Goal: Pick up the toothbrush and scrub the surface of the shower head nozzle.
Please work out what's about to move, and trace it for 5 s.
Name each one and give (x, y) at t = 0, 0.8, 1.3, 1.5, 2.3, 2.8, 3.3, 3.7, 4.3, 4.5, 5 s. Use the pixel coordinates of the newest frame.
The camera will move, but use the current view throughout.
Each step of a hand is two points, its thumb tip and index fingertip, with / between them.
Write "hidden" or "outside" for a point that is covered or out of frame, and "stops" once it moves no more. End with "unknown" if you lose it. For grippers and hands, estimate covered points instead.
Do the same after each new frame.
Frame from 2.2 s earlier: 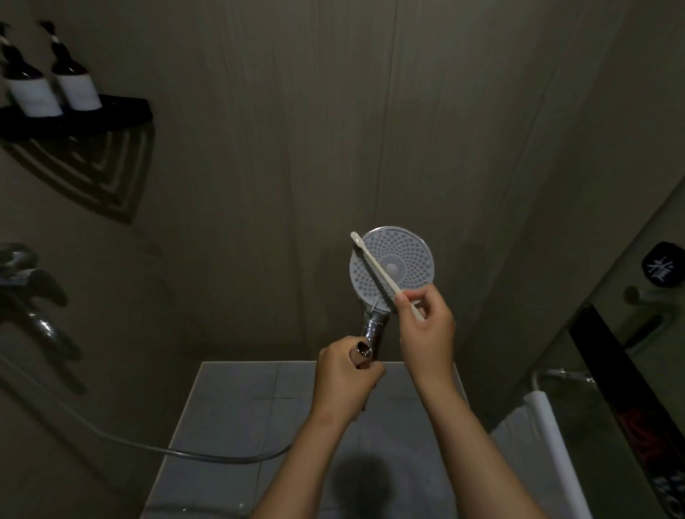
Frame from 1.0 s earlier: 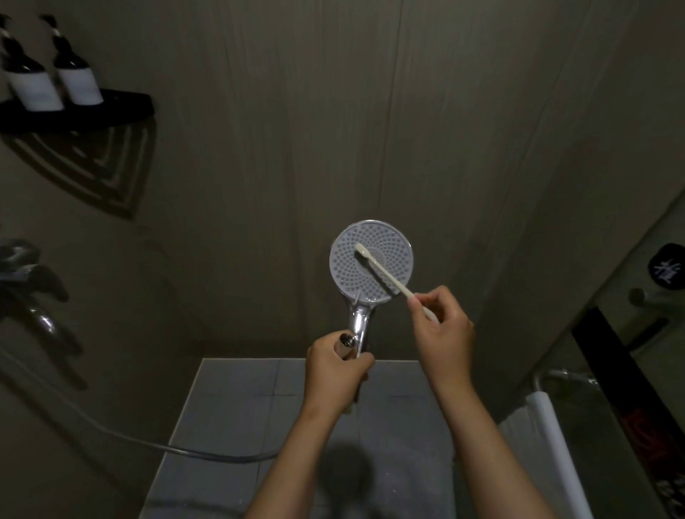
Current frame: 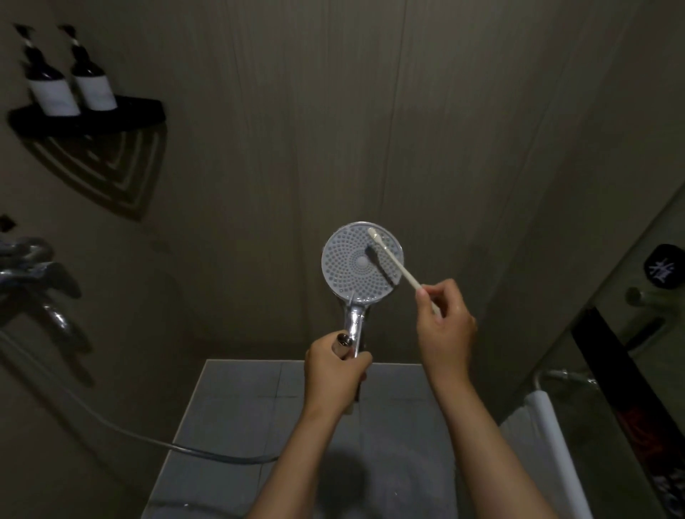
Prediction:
round chrome shower head: (361, 277) (368, 284) (366, 282) (361, 287) (360, 278) (360, 275) (369, 274) (351, 272) (338, 278) (340, 278) (314, 285)
white toothbrush: (406, 273) (395, 291) (410, 291) (391, 307) (405, 304) (411, 295) (417, 341) (411, 369) (418, 364) (396, 370) (406, 333)
flexible metal shower hose: (169, 446) (168, 452) (172, 449) (171, 449) (176, 446) (180, 439) (184, 438) (187, 431) (178, 436) (175, 437) (177, 422)
left hand: (361, 357)/(353, 361) (365, 364)/(352, 371) (364, 362)/(349, 369) (363, 365)/(349, 372) (360, 354)/(354, 359) (365, 331)/(356, 338) (386, 340)/(373, 342) (383, 330)/(364, 338) (368, 333)/(349, 336) (369, 333)/(348, 336) (359, 311)/(335, 317)
right hand: (422, 290)/(421, 301) (409, 307)/(412, 319) (424, 307)/(424, 320) (406, 322)/(411, 336) (419, 319)/(426, 336) (434, 309)/(448, 332) (445, 331)/(479, 350) (434, 357)/(471, 370) (447, 353)/(483, 361) (421, 359)/(456, 361) (435, 331)/(468, 349)

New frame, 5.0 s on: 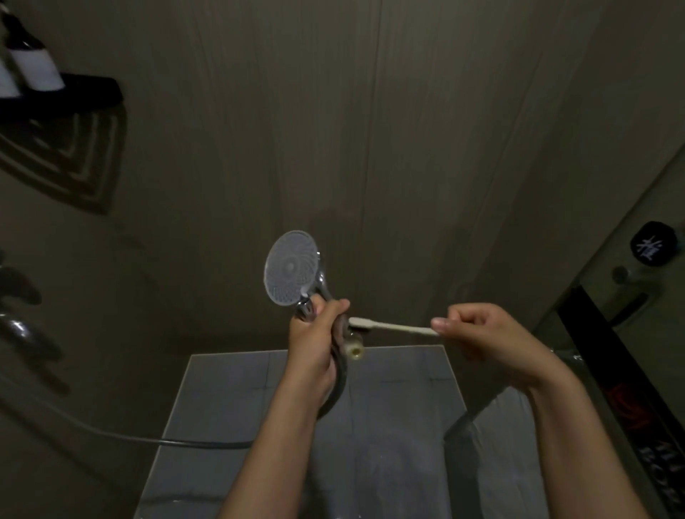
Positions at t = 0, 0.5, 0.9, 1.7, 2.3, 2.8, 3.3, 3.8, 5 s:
round chrome shower head: (299, 280) (288, 284) (279, 287) (284, 329) (324, 297) (328, 300) (325, 305) (315, 300) (364, 256)
white toothbrush: (399, 327) (406, 332) (403, 328) (391, 326) (392, 340) (400, 340) (401, 331) (412, 301) (410, 238)
flexible metal shower hose: (155, 441) (156, 438) (155, 438) (154, 446) (153, 443) (151, 461) (150, 450) (151, 457) (152, 466)
left hand: (348, 305)/(323, 314) (335, 298)/(322, 302) (328, 296)/(312, 303) (331, 297)/(332, 303) (348, 312)/(343, 317) (351, 318)/(345, 322) (352, 320)/(350, 325) (355, 327)/(347, 326) (380, 343)/(366, 349)
right hand: (429, 323)/(465, 341) (434, 328)/(467, 350) (434, 325)/(464, 342) (414, 330)/(436, 334) (413, 337)/(443, 335) (422, 334)/(453, 336) (428, 326)/(458, 336) (443, 302)/(461, 320) (427, 259)/(431, 272)

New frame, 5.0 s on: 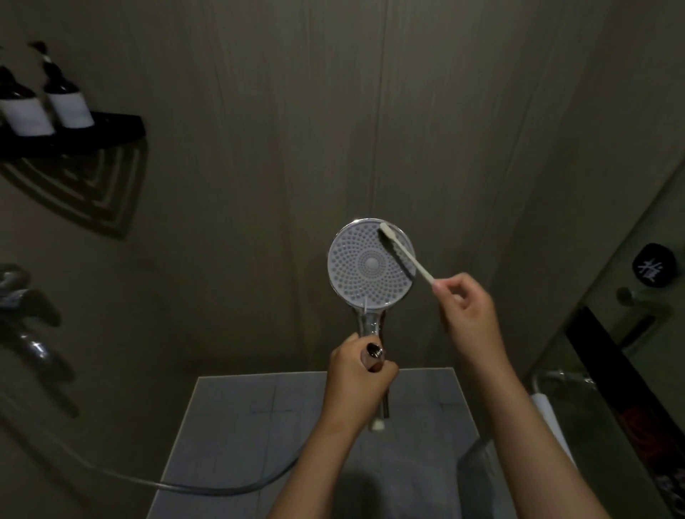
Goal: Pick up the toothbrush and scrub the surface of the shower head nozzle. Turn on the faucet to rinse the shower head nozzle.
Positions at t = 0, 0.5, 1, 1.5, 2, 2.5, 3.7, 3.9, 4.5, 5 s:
round chrome shower head: (370, 279) (361, 275) (354, 278) (357, 283) (365, 284) (358, 284) (373, 278) (376, 278) (386, 287) (399, 284)
white toothbrush: (414, 262) (395, 313) (429, 292) (424, 284) (405, 290) (446, 275) (364, 347) (361, 351) (342, 329) (362, 325)
flexible metal shower hose: (166, 486) (171, 452) (169, 474) (176, 463) (178, 467) (174, 482) (160, 489) (155, 473) (142, 478) (146, 475)
left hand: (387, 365)/(373, 370) (385, 360)/(378, 363) (377, 361)/(373, 361) (386, 364)/(381, 362) (388, 367)/(381, 368) (382, 366)/(378, 367) (387, 356)/(360, 322) (387, 355)/(365, 319) (378, 347)/(371, 322) (374, 345)/(372, 350)
right hand: (431, 282)/(435, 294) (419, 323)/(423, 335) (449, 311)/(451, 324) (436, 303)/(444, 318) (419, 303)/(423, 317) (456, 299)/(451, 304) (374, 357)/(365, 354) (373, 354)/(358, 353) (364, 325)/(346, 344) (373, 323)/(358, 327)

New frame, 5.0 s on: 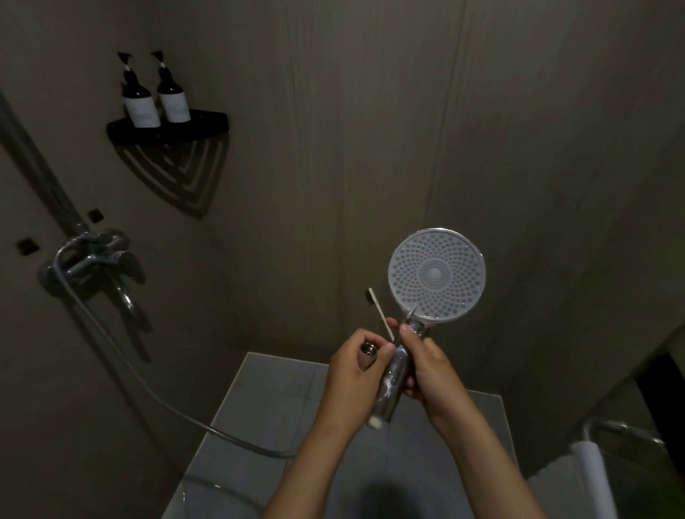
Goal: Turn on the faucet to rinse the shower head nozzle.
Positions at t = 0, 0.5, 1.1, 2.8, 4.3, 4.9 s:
round chrome shower head: (430, 290) (411, 294) (314, 292) (188, 303) (187, 315) (166, 320)
white toothbrush: (386, 324) (390, 333) hidden hidden hidden (160, 335)
flexible metal shower hose: (177, 413) (180, 413) (157, 367) (148, 301) (106, 313) (123, 334)
chrome faucet lever: (115, 258) (115, 258) (115, 258) (131, 258) stops
left hand: (394, 345)/(391, 350) (343, 326)/(347, 335) (261, 306)/(267, 310) (124, 266)/(134, 280) (123, 267)/(134, 287) (98, 301)/(113, 301)
right hand: (397, 325)/(383, 326) (392, 333)/(388, 342) (305, 324)/(302, 335) (191, 319)/(190, 325) (188, 328)/(191, 340) (165, 335)/(165, 344)

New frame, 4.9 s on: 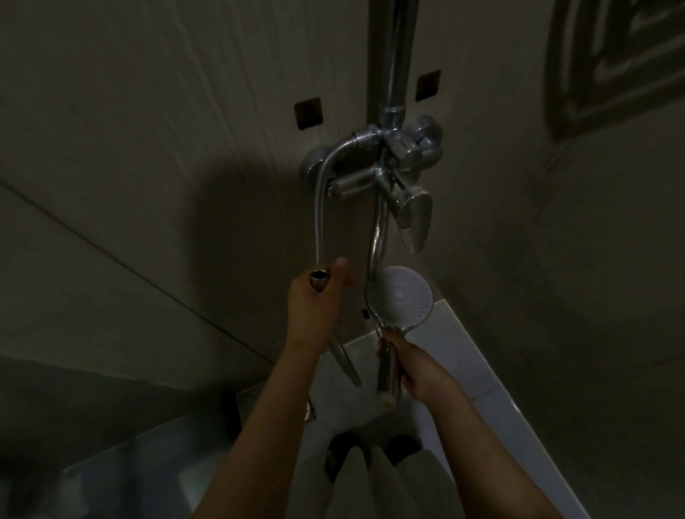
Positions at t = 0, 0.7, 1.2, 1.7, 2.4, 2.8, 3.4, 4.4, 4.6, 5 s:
round chrome shower head: (397, 309) (381, 302) (376, 294) (360, 309) (360, 295) (354, 293) (365, 324) (388, 294) (374, 291) (360, 301)
white toothbrush: (377, 324) (361, 314) (357, 307) (351, 308) (342, 309) (336, 308) (346, 348) (367, 307) (357, 303) (342, 316)
flexible metal shower hose: (333, 345) (305, 292) (305, 294) stops
left hand: (339, 256)/(354, 274) (338, 296)/(348, 305) (334, 298)/(340, 306) (333, 303)/(339, 310) (328, 321)/(333, 331) (322, 323)/(326, 333) (327, 320)/(334, 334) (323, 323)/(329, 334) (320, 323)/(326, 334) (328, 332)/(331, 344)
right hand: (382, 330)/(374, 345) (368, 318)/(358, 330) (363, 308)/(344, 315) (346, 327)/(335, 338) (345, 314)/(329, 329) (338, 312)/(323, 328) (350, 349)/(336, 354) (373, 310)/(362, 321) (362, 308)/(355, 322) (343, 321)/(334, 336)

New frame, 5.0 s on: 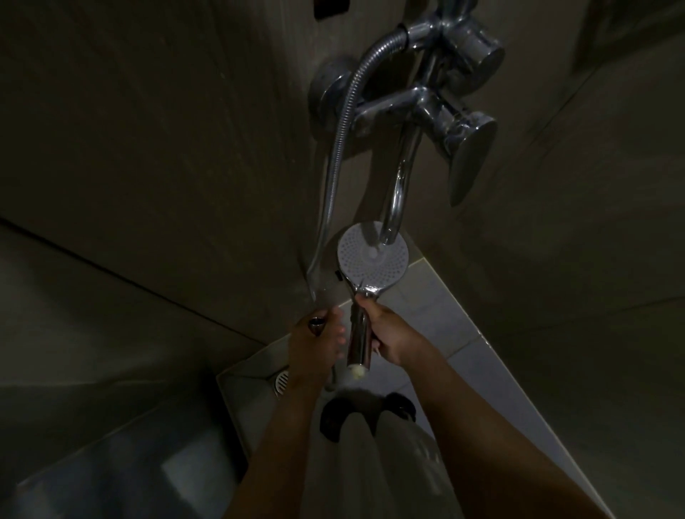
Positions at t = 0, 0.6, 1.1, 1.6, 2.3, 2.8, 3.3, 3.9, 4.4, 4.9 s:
round chrome shower head: (370, 269) (391, 281) (380, 279) (382, 284) (391, 258) (385, 274) (380, 275) (369, 272) (376, 275) (380, 287)
white toothbrush: (351, 287) (368, 294) (404, 313) (407, 266) (371, 265) (373, 283) (419, 277) (397, 310) (436, 294) (458, 292)
left hand: (339, 308)/(345, 322) (379, 327)/(375, 320) (379, 346)/(375, 327) (369, 353)/(368, 327) (374, 330)/(370, 305) (372, 345)/(369, 323) (367, 342)/(365, 318) (364, 340)/(362, 322) (365, 343)/(363, 320) (364, 356)/(362, 332)
right hand: (353, 293)/(343, 311) (375, 305)/(357, 323) (408, 324)/(409, 324) (415, 289)/(411, 283) (392, 286)/(391, 286) (398, 302)/(394, 301) (433, 303)/(426, 300) (415, 331)/(412, 332) (446, 321)/(442, 317) (449, 313)/(458, 314)

